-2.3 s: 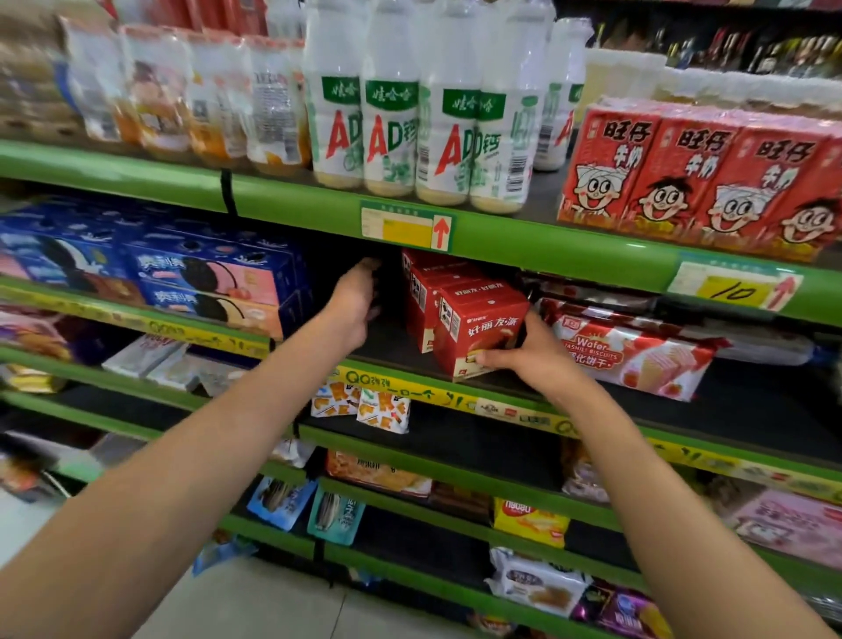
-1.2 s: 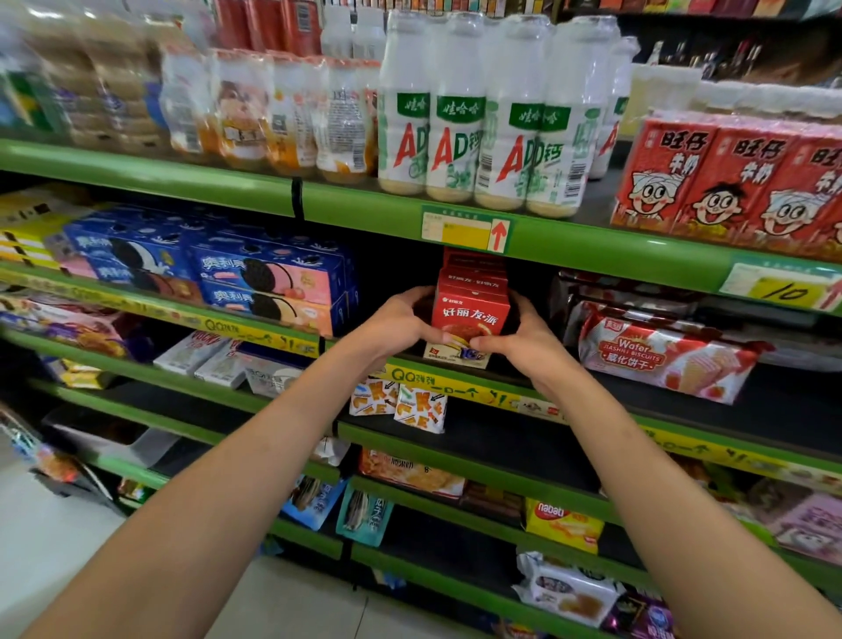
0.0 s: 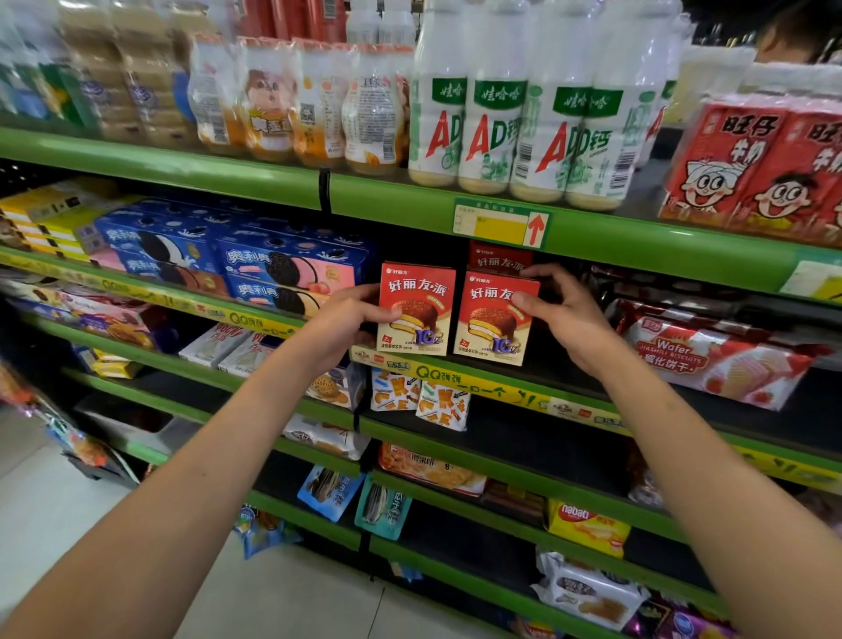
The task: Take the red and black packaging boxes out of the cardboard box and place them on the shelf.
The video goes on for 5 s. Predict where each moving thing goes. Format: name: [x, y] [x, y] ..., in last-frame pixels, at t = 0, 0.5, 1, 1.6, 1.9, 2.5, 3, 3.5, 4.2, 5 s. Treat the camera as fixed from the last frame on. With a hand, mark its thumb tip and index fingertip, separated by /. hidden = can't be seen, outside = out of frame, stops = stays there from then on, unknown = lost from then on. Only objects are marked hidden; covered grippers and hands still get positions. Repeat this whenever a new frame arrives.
red Choco Pie box: [495, 319] [495, 317] [492, 300] [461, 295] [423, 253] stops
red Choco Pie box: [500, 261] [500, 261] [500, 261] [500, 261] [500, 261] [480, 279] [467, 288] [473, 287] [553, 325] [610, 329]
left hand: [402, 317]/[393, 294] [402, 319]/[393, 292] [411, 318]/[409, 269] [417, 314]/[440, 274] [428, 306]/[437, 261] [427, 309]/[434, 263] [423, 312]/[434, 263] [424, 310]/[436, 264] [499, 310]/[480, 276] [521, 290]/[504, 262]
right hand: [510, 294]/[520, 274] [510, 293]/[522, 274] [504, 284]/[521, 255] [473, 281]/[482, 254] [460, 283]/[453, 245] [490, 282]/[491, 257] [495, 280]/[498, 283] [489, 283]/[492, 286] [538, 351]/[567, 275] [567, 371]/[559, 327]

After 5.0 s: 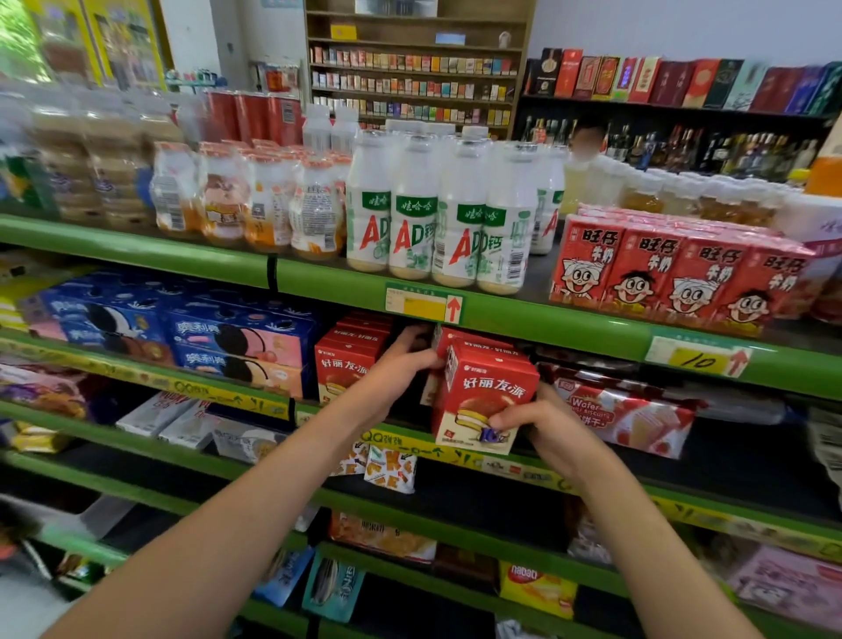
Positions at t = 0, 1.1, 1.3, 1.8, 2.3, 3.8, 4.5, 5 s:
red Choco Pie box: [485, 402] [510, 414] [510, 413] [510, 409] [509, 404] [492, 388] [441, 342] [432, 344]
red Choco Pie box: [454, 356] [431, 401] [432, 399] [432, 394] [431, 392] [434, 387] stops
left hand: [448, 358]/[437, 331] [413, 382]/[421, 386] [414, 380]/[423, 382] [413, 376]/[424, 378] [417, 373]/[425, 372] [431, 394]/[416, 346] [418, 387]/[400, 346] [351, 388]/[357, 314]
right hand: [487, 431]/[484, 390] [507, 420]/[508, 401] [512, 410]/[509, 401] [520, 401]/[513, 397] [514, 397]/[507, 387] [486, 386]/[515, 357] [460, 399]/[473, 350] [428, 394]/[464, 323]

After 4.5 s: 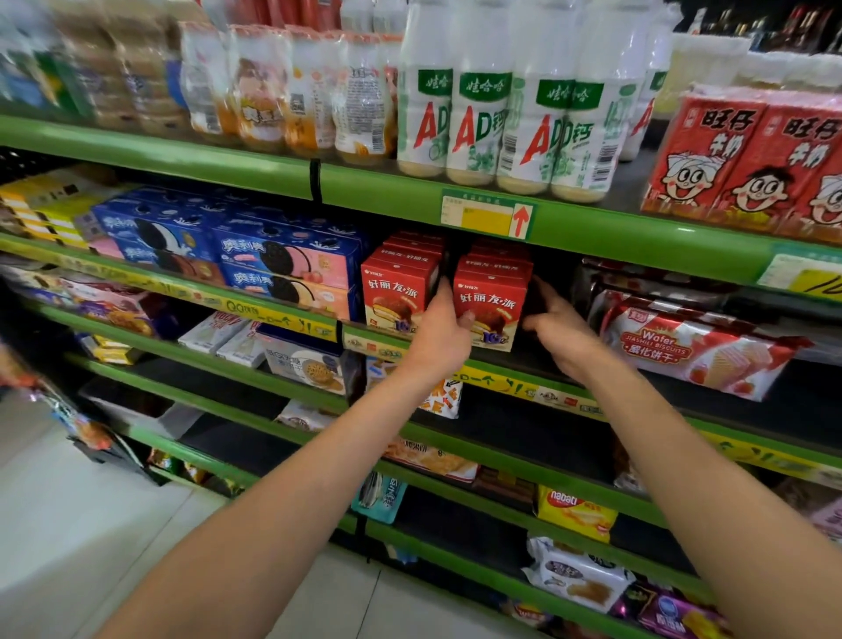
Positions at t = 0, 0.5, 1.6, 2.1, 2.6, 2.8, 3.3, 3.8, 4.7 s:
red Choco Pie box: [396, 292] [399, 300] [418, 271] [421, 261] [424, 252] [422, 253] [418, 257] hidden hidden
red Choco Pie box: [488, 308] [486, 307] [472, 280] [477, 260] [478, 259] [477, 259] [471, 263] hidden hidden
left hand: [471, 312]/[452, 268] [400, 311]/[406, 232] [420, 270]/[420, 260] unknown
right hand: [513, 328]/[529, 277] [483, 319]/[522, 246] [458, 288]/[479, 265] [460, 270]/[487, 252] [461, 268]/[486, 255] [467, 272]/[498, 256] [472, 321]/[482, 290] [230, 539]/[220, 514] outside

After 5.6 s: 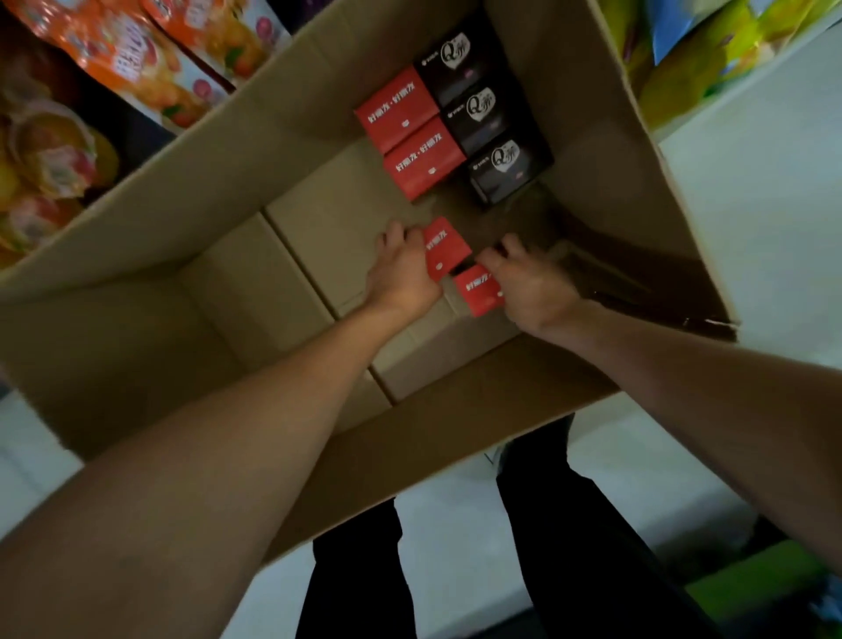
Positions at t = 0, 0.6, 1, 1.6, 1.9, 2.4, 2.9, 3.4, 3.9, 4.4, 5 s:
red Choco Pie box: [441, 248] [382, 263] [379, 262] [378, 258] [323, 263] hidden hidden hidden hidden hidden hidden
red Choco Pie box: [480, 289] [408, 313] [406, 308] [406, 306] [357, 314] hidden hidden hidden hidden hidden hidden
red Choco Pie box: [397, 111] [397, 111] [388, 110] [391, 120] [397, 146] hidden hidden hidden hidden hidden hidden
red Choco Pie box: [424, 158] [424, 158] [415, 170] [417, 182] [413, 214] hidden hidden hidden hidden hidden hidden
left hand: [436, 285]/[423, 239] [412, 340]/[383, 244] [412, 335]/[416, 255] [409, 331]/[417, 257] [373, 341]/[363, 254] unknown
right hand: [505, 293]/[481, 260] [420, 293]/[410, 250] [407, 199]/[380, 135] [435, 211]/[374, 148] [419, 257]/[378, 171] unknown

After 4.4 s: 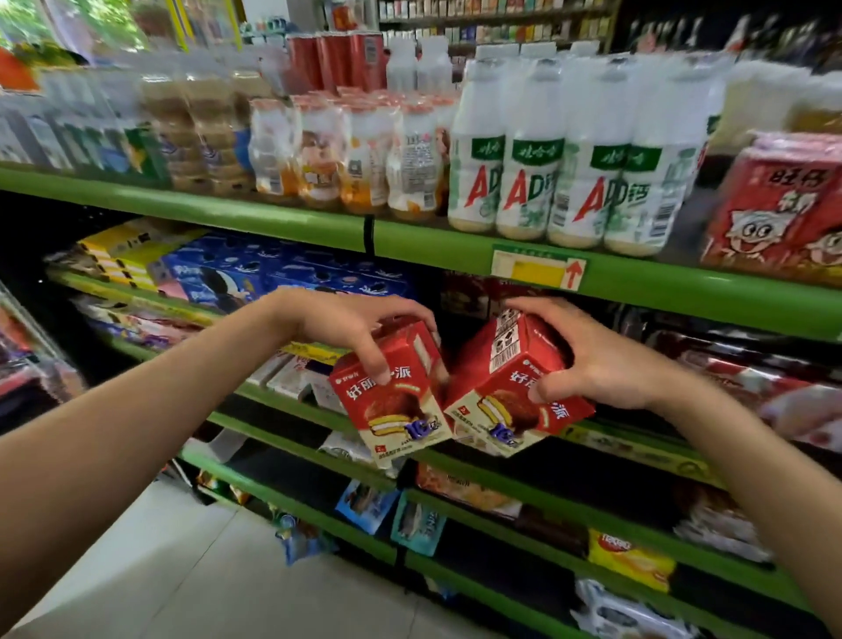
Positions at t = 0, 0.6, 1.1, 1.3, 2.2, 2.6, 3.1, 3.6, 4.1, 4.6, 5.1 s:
red Choco Pie box: [421, 345] [478, 323] [475, 301] [469, 301] [484, 321] stops
red Choco Pie box: [391, 402] [448, 359] [457, 346] [458, 345] [431, 385] [452, 388] [458, 387] [457, 388] [461, 395] [489, 399] [489, 399]
red Choco Pie box: [493, 345] [556, 329] [536, 303] [539, 305] [543, 324] stops
red Choco Pie box: [520, 395] [576, 363] [531, 356] [531, 354] [582, 393] [574, 397] [574, 400] [573, 400] [572, 404] stops
left hand: [386, 383]/[434, 335] [455, 359]/[473, 291] [478, 341]/[469, 313] [477, 338]/[477, 281] [421, 357]/[404, 333] [440, 356]/[425, 335] [449, 355]/[434, 334] [449, 356]/[435, 336] [451, 361]/[439, 343] [474, 354]/[475, 350] [482, 388]/[475, 346]
right hand: [533, 402]/[502, 302] [563, 368]/[564, 313] [520, 351]/[515, 295] [535, 365]/[555, 299] [596, 390]/[601, 369] [587, 393]/[598, 368] [583, 395]/[599, 369] [588, 397]/[597, 371] [586, 401]/[596, 373] stops

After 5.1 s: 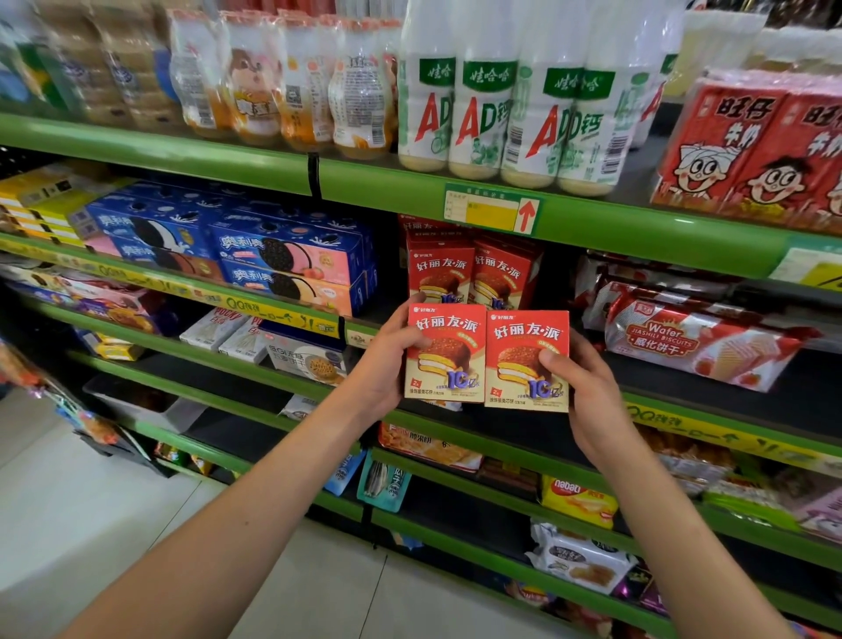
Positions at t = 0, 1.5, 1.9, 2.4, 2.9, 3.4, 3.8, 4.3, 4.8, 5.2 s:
red Choco Pie box: [441, 270] [444, 251] hidden hidden hidden hidden [403, 236] stops
red Choco Pie box: [445, 352] [432, 295] [429, 294] [419, 289] [407, 281] [406, 282] [401, 282] [392, 276] stops
red Choco Pie box: [500, 275] [519, 261] [515, 261] [485, 250] [466, 248] [465, 250] [466, 242] stops
red Choco Pie box: [528, 360] [515, 308] [515, 307] [478, 294] [457, 289] stops
left hand: [437, 339]/[432, 299] [426, 286]/[428, 248] [448, 295]/[460, 236] [436, 285]/[445, 237] [418, 279]/[428, 236] [419, 279]/[425, 235] [396, 283]/[406, 241] [449, 316]/[452, 295] [453, 315]/[452, 300] [391, 342]/[397, 333]
right hand: [537, 354]/[552, 326] [519, 332]/[549, 278] [504, 330]/[553, 254] [472, 320]/[501, 250] [451, 298]/[474, 265] [449, 292]/[474, 266] [500, 305]/[516, 264] [495, 269]/[482, 272] [487, 273]/[480, 265] [473, 346]/[478, 295]

